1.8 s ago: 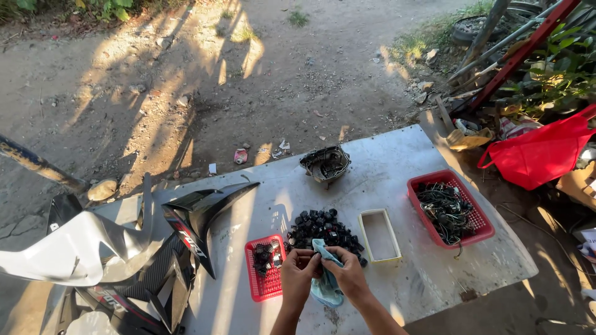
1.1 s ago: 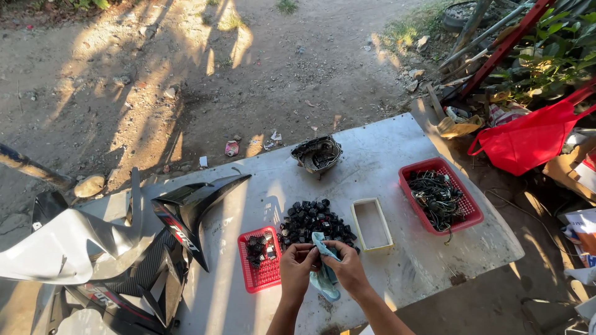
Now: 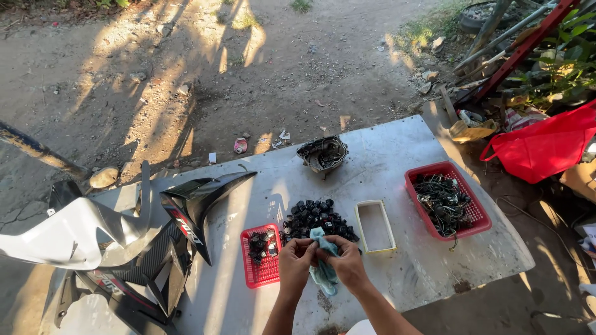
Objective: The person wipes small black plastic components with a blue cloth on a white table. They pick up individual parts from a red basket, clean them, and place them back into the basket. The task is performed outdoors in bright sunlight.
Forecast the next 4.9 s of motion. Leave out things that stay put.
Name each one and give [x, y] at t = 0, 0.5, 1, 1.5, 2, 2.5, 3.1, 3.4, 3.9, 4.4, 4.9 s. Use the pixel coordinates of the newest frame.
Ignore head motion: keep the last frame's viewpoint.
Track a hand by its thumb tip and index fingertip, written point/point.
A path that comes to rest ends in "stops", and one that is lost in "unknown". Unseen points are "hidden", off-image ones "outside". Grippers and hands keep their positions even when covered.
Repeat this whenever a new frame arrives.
light blue cloth: [323, 261] [330, 251] [323, 235] [329, 238] [304, 240] [278, 253] [279, 262] [277, 265] [290, 267] [310, 257] [318, 249]
small black plastic component: [317, 251] [327, 241] [336, 234] [337, 235] [314, 239] [281, 251] [270, 258] [271, 258] [284, 250] [300, 243] [310, 237]
left hand: [315, 246]/[315, 244] [325, 238]/[326, 237] [338, 238]/[339, 234] [338, 241]/[335, 235] [315, 245]/[312, 240] [275, 253]/[277, 247] [262, 260]/[264, 252] [263, 260]/[265, 252] [280, 250]/[277, 246] [296, 241]/[297, 236] [307, 233]/[306, 228]
right hand: [317, 253]/[318, 243] [331, 240]/[323, 230] [340, 225]/[333, 232] [344, 224]/[335, 233] [319, 228]/[317, 242] [288, 250]/[280, 243] [297, 245]/[279, 255] [282, 262]/[278, 249] [293, 254]/[290, 244] [306, 249]/[303, 238] [316, 241]/[314, 231]

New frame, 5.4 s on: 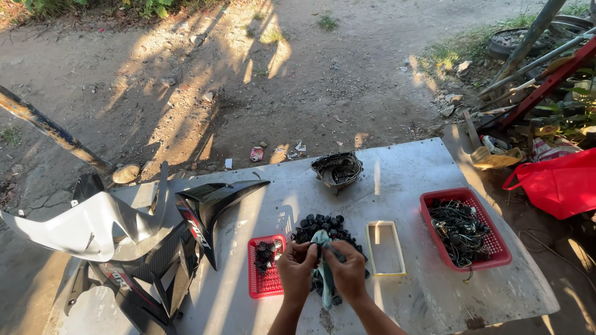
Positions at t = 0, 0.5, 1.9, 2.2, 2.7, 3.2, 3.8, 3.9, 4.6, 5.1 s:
light blue cloth: [324, 264] [323, 263] [310, 248] [311, 248] [330, 266] [341, 271] [319, 282] [310, 285] [269, 289] [268, 288]
small black plastic component: [318, 248] [319, 246] [310, 245] [312, 251] [316, 247] [325, 249] [296, 254] [288, 255] [252, 261] [256, 265]
left hand: [315, 249]/[313, 248] [317, 244]/[315, 244] [313, 247]/[313, 237] [323, 254]/[319, 249] [320, 250]/[316, 241] [319, 248]/[322, 243] [297, 261]/[291, 255] [288, 262]/[283, 255] [248, 266]/[246, 259] [254, 270]/[251, 267]
right hand: [323, 250]/[321, 248] [326, 244]/[321, 245] [318, 242]/[310, 234] [327, 236]/[317, 238] [340, 239]/[331, 245] [340, 239]/[340, 245] [305, 260]/[300, 253] [294, 261]/[290, 256] [255, 267]/[258, 262] [261, 266]/[262, 262]

